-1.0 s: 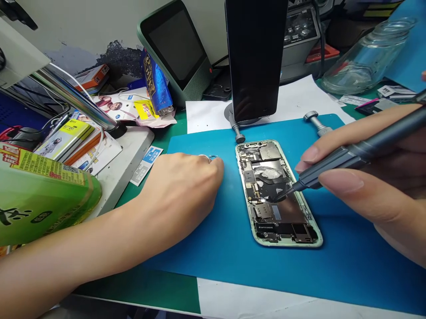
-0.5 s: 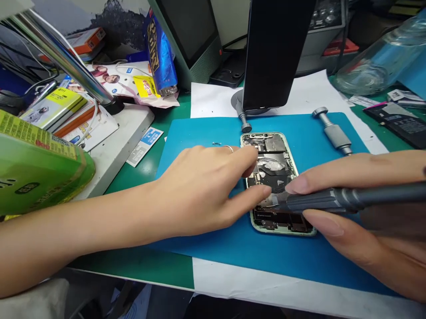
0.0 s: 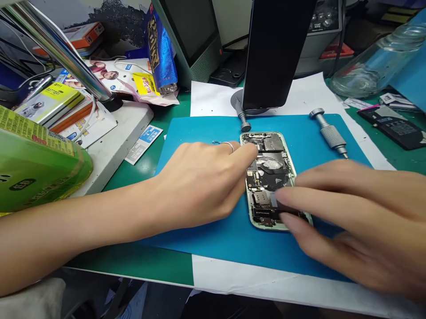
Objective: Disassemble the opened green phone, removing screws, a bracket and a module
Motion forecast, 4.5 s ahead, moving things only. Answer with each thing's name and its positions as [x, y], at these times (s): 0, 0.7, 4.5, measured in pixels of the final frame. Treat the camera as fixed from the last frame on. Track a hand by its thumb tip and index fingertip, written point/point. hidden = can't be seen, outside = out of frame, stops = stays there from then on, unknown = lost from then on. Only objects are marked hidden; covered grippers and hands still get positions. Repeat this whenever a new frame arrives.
dark grey screwdriver: hidden [293, 201] [356, 175]
small square metal module: [262, 198] [259, 198] [287, 198]
left hand: [240, 169]/[239, 168] [236, 170]/[237, 171] [246, 241]/[274, 235]
right hand: [286, 211]/[275, 197] [284, 196]/[266, 190] [313, 162]/[300, 151]

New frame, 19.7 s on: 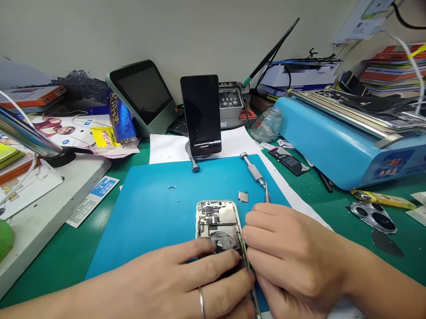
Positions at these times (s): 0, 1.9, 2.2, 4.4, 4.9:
opened green phone: [223, 244] [225, 253] stops
dark grey screwdriver: [268, 195] [240, 159] [232, 165] stops
silver screwdriver: [254, 171] hidden [253, 177] hidden [250, 149]
left hand: outside/[253, 302] outside/[249, 306] outside/[253, 307] [197, 239]/[188, 252] [220, 210]/[214, 200]
right hand: [260, 265]/[276, 270] [234, 168]/[235, 155] [241, 166]/[240, 155] unknown

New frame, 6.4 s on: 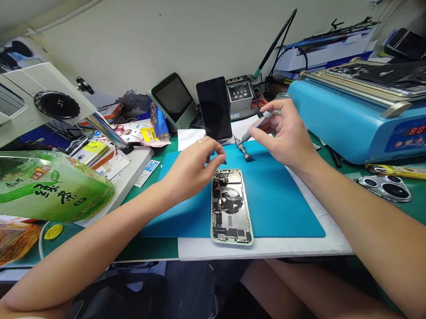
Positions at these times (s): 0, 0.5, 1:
left hand: [222, 155]/[223, 160] [194, 172]/[192, 168] [194, 171]/[193, 161]
right hand: [251, 132]/[259, 113] [246, 125]/[250, 112] [246, 124]/[248, 115]

